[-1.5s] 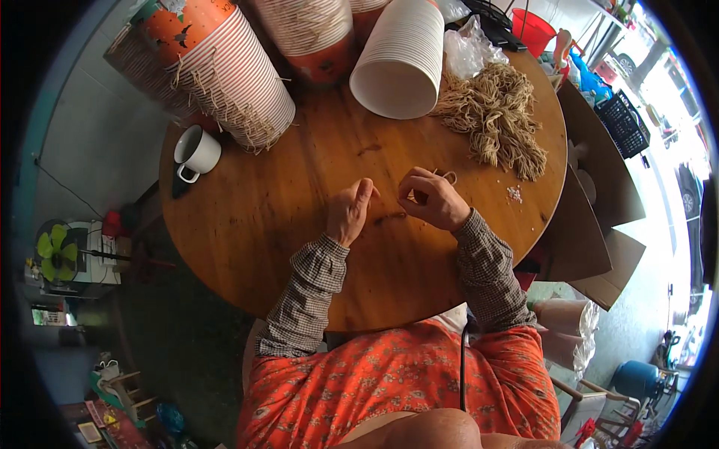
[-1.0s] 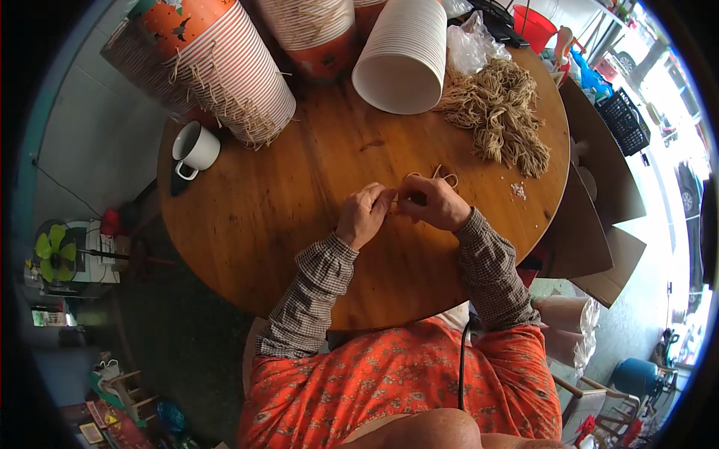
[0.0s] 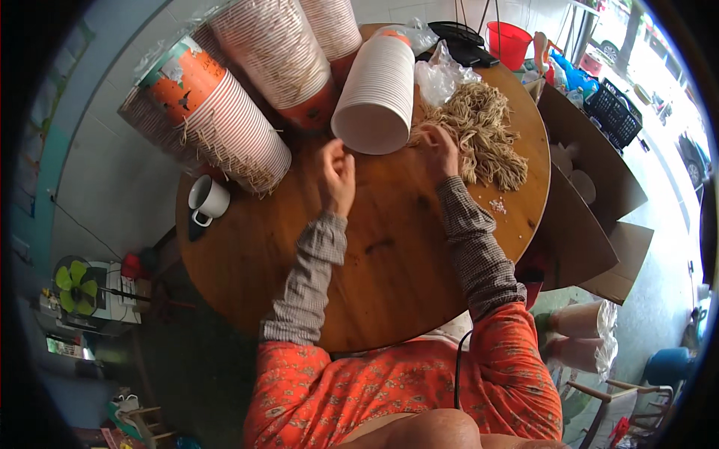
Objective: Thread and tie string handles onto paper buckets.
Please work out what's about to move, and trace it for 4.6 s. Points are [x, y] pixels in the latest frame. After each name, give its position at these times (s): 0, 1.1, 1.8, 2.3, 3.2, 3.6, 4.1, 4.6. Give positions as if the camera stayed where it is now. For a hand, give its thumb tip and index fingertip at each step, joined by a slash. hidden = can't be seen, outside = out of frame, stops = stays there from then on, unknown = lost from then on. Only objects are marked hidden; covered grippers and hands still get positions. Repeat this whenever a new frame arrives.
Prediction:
orange paper bucket with white interior: [370, 128] [370, 129] [372, 131] [368, 135] [346, 167] [307, 211] stops
piece of tan string: [418, 137] hidden hidden hidden hidden [417, 178] [401, 210] [400, 220]
left hand: [353, 158]/[345, 145] [335, 131]/[328, 130] [343, 140]/[337, 133] [348, 150]/[342, 141] [314, 179]/[312, 164] [269, 236]/[257, 214] [367, 260]/[368, 261] [363, 271]/[357, 280]
right hand: [426, 135]/[428, 128] [405, 139]/[410, 128] [404, 140]/[411, 121] [405, 141]/[410, 124] [420, 145]/[420, 150] [387, 205]/[385, 196] [382, 243]/[380, 236] [373, 276]/[369, 264]

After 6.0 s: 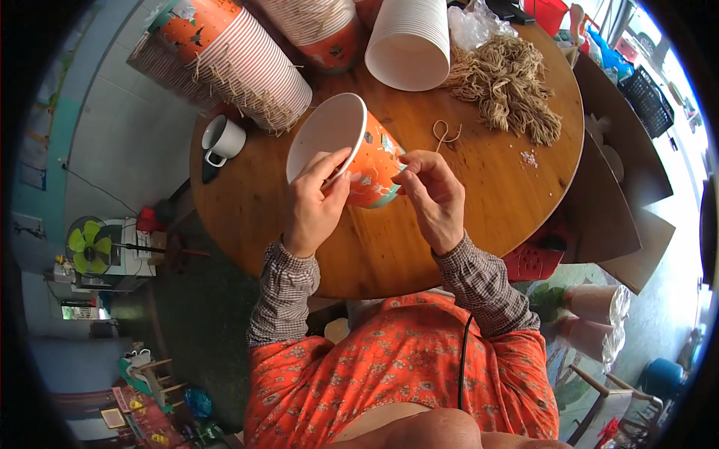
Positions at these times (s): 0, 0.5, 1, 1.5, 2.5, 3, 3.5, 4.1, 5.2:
orange paper bucket with white interior: [348, 152] [360, 154] [360, 155] [354, 157] [362, 159] [350, 157] [332, 160] [350, 154] [372, 150]
piece of tan string: [439, 140] [416, 179] [424, 195] [402, 214] [399, 219] [399, 216] [426, 192] [440, 180] [445, 176]
left hand: [347, 174]/[351, 150] [349, 187]/[354, 161] [358, 206]/[365, 168] [355, 195]/[353, 183] [382, 197]/[379, 191] [391, 174]/[392, 169] [401, 139]/[398, 138] [411, 137]/[413, 128] [425, 149]/[424, 113]
right hand: [403, 175]/[406, 172] [362, 225]/[361, 212] [367, 236]/[364, 221] [397, 185]/[396, 183] [398, 187]/[401, 186] [403, 178]/[405, 175] [431, 165]/[431, 156] [437, 145]/[442, 132] [444, 152]/[443, 144]

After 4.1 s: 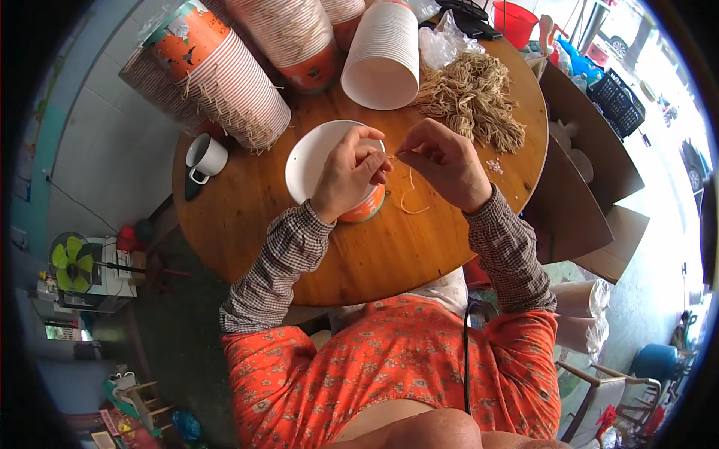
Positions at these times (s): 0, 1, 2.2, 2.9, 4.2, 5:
orange paper bucket with white interior: [330, 167] [349, 162] [349, 162] [349, 162] [363, 168] [364, 169]
piece of tan string: [410, 189] [414, 185] [412, 191] [404, 208] [411, 211] [412, 208]
left hand: [383, 152]/[385, 143] [395, 162]/[394, 130] [392, 165]/[400, 165] [394, 167]/[392, 165] [395, 160]/[404, 167] [387, 172]/[390, 176]
right hand: [406, 157]/[410, 146] [413, 164]/[412, 157] [411, 151]/[404, 149] [405, 168]/[406, 166] [407, 175]/[407, 162] [409, 185]/[407, 171]

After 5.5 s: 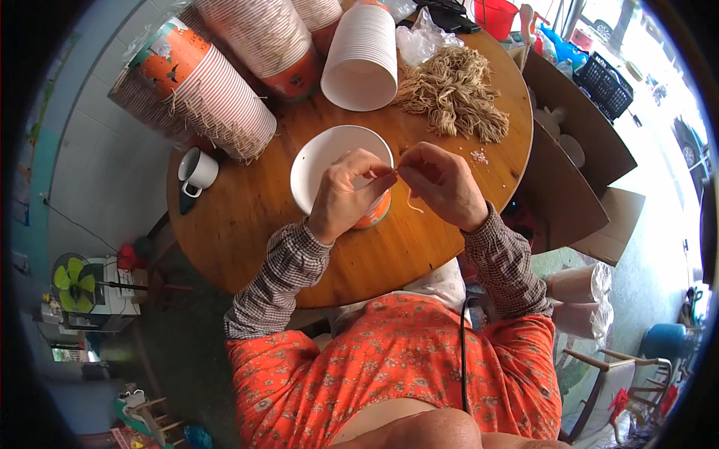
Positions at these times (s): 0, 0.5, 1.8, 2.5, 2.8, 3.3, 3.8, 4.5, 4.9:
orange paper bucket with white interior: [339, 171] [349, 170] [305, 168] [305, 168] [305, 168] [305, 168] [299, 182] [309, 193] [312, 195]
piece of tan string: [410, 199] [419, 144] [324, 239] [318, 226] [312, 223] [307, 86] [322, 145] [326, 161] [334, 163]
left hand: [392, 180]/[390, 172] [391, 200]/[386, 203] [393, 253]/[389, 249] [379, 232]/[375, 240] [371, 228]/[367, 228] [365, 185]/[348, 153] [344, 208]/[317, 178] [316, 225]/[317, 192] [324, 228]/[325, 194]
right hand: [404, 173]/[404, 170] [454, 93]/[452, 86] [424, 246]/[425, 242] [389, 241]/[389, 233] [382, 232]/[383, 230] [386, 13]/[379, 3] [372, 169]/[368, 164] [343, 200]/[345, 198] [345, 202]/[348, 199]

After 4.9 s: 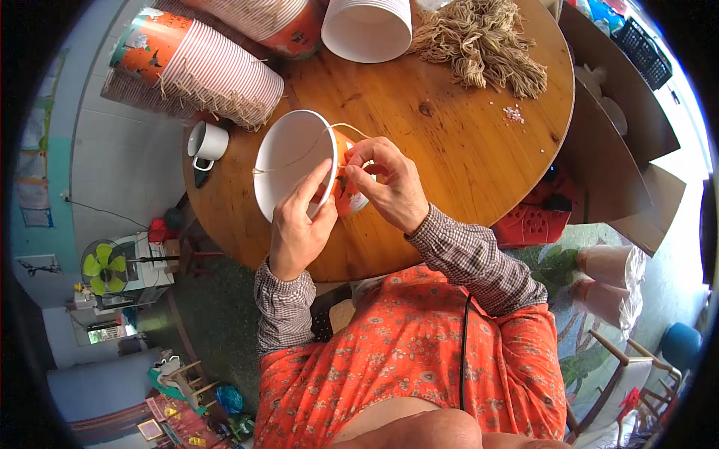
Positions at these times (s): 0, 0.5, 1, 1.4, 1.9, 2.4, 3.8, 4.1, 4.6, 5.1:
orange paper bucket with white interior: [308, 166] [307, 162] [297, 169] [291, 173] [280, 169] [320, 168] [300, 172] [304, 169] stops
piece of tan string: [335, 126] [350, 130] [298, 160] [333, 165] [325, 187] [327, 191] [302, 171] [322, 127] [325, 139] [325, 140]
left hand: [327, 201]/[326, 162] [342, 173]/[347, 165] [336, 176]/[338, 171] [326, 168]/[327, 167] [316, 179]/[318, 179] [303, 174]/[311, 174] [317, 187]/[321, 185] [321, 186]/[327, 189] [314, 182]/[328, 189] [307, 184]/[326, 186]
right hand: [350, 170]/[353, 166] [361, 177]/[364, 168] [365, 161]/[370, 153] [360, 191]/[361, 181] [349, 212]/[333, 191] [352, 192]/[345, 183] [323, 183]/[313, 164] [328, 185]/[306, 171] [337, 174]/[331, 163] [330, 173]/[327, 170]

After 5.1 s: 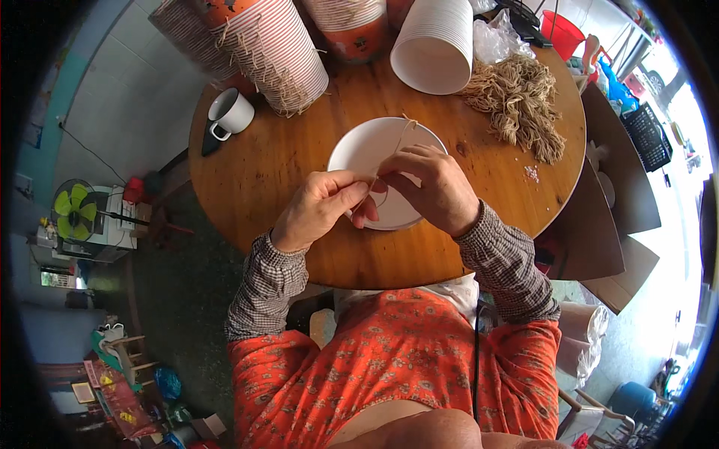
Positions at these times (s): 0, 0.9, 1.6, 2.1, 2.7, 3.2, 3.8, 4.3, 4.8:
piece of tan string: [395, 149] [369, 172] [373, 171] [378, 171] [376, 162] [385, 179] [384, 175] [374, 167] [376, 176]
left hand: [366, 185]/[380, 191] [359, 185]/[361, 187] [357, 179]/[364, 183] [371, 186]/[379, 197] [369, 183]/[380, 192] [366, 178]/[379, 182] [362, 169]/[367, 179] [362, 174]/[370, 191] [370, 182]/[372, 175]
right hand: [391, 180]/[389, 177] [385, 163]/[379, 158] [389, 165]/[381, 153] [383, 155]/[375, 144] [387, 177]/[379, 170] [398, 169]/[396, 165] [397, 188]/[401, 175] [387, 177]/[379, 164] [391, 173]/[385, 165]

